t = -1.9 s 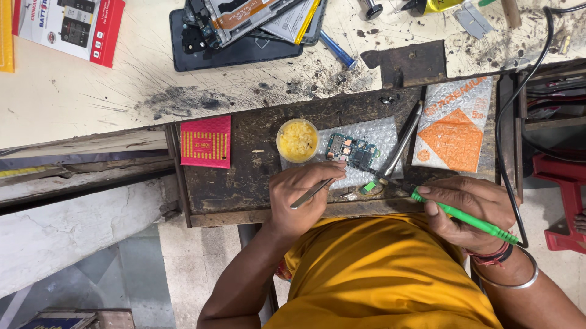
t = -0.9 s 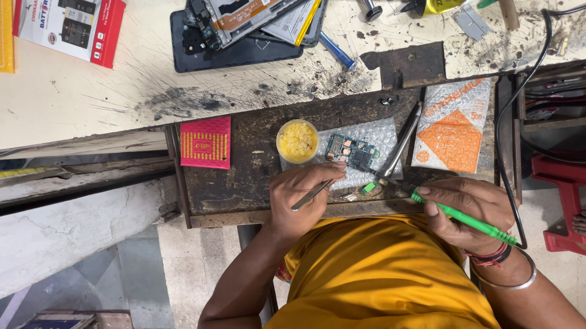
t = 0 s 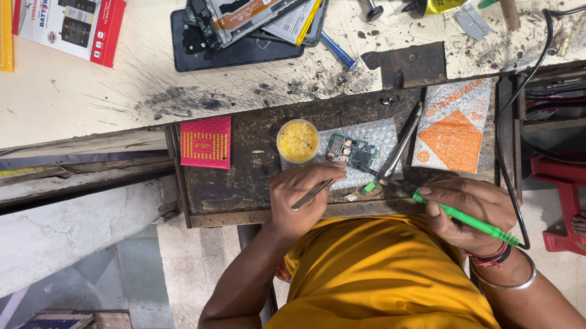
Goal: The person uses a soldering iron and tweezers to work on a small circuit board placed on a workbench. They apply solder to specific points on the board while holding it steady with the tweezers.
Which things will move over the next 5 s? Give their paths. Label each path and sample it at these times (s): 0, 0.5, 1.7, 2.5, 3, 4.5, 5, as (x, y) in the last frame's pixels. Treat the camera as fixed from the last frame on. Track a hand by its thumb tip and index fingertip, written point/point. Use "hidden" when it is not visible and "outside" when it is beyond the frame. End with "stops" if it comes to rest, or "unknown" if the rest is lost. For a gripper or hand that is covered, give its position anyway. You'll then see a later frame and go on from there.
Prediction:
green soldering iron: (439, 207) (438, 205) (451, 203) (440, 208) (438, 183) hidden hidden
metal tweezers: (313, 193) (313, 193) (313, 193) (314, 192) (318, 167) hidden hidden
left hand: (325, 175)/(338, 173) (326, 176)/(338, 174) (326, 175)/(338, 175) (328, 173)/(340, 174) (322, 159)/(336, 153) (350, 146)/(341, 143) (354, 151)/(345, 146)
right hand: (426, 195)/(426, 187) (425, 193)/(427, 187) (446, 193)/(448, 186) (428, 197)/(431, 190) (428, 177)/(428, 166) unknown

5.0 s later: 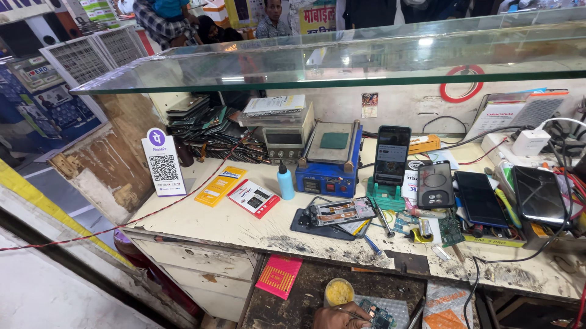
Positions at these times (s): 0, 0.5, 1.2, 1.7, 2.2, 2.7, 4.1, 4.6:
metal tweezers: hidden (357, 322) (352, 328) outside outside stops
left hand: (375, 315)/(370, 316) (370, 323)/(364, 325) outside outside outside outside outside outside

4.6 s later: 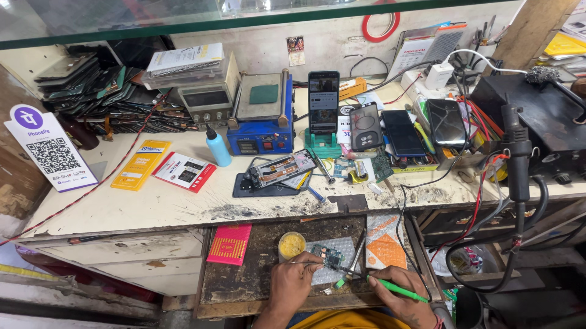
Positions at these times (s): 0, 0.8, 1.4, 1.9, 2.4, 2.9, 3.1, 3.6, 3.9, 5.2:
green soldering iron: (382, 282) (387, 293) (387, 295) (385, 293) (382, 283) (379, 276) stops
metal tweezers: (309, 263) (307, 276) (306, 279) (307, 277) (308, 267) (305, 260) stops
left hand: (318, 265)/(318, 264) (314, 276)/(318, 270) (315, 277)/(319, 273) (318, 276)/(318, 271) (312, 267)/(318, 262) (316, 260)/(317, 257) stops
right hand: (371, 280)/(375, 277) (376, 290)/(381, 288) (375, 291)/(379, 288) (373, 290)/(377, 286) (371, 282)/(376, 278) (368, 277)/(371, 271) stops

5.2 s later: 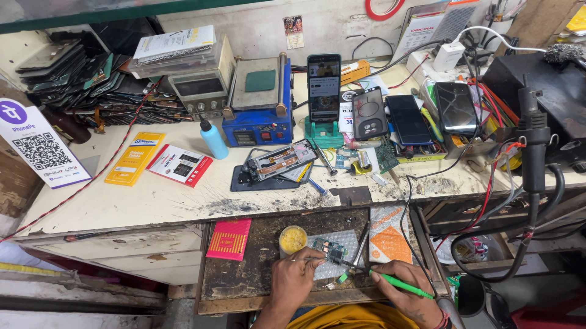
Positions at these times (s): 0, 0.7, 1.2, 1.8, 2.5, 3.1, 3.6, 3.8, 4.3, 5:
metal tweezers: (309, 260) (309, 262) (308, 262) (309, 263) (309, 263) (309, 270) (308, 275) stops

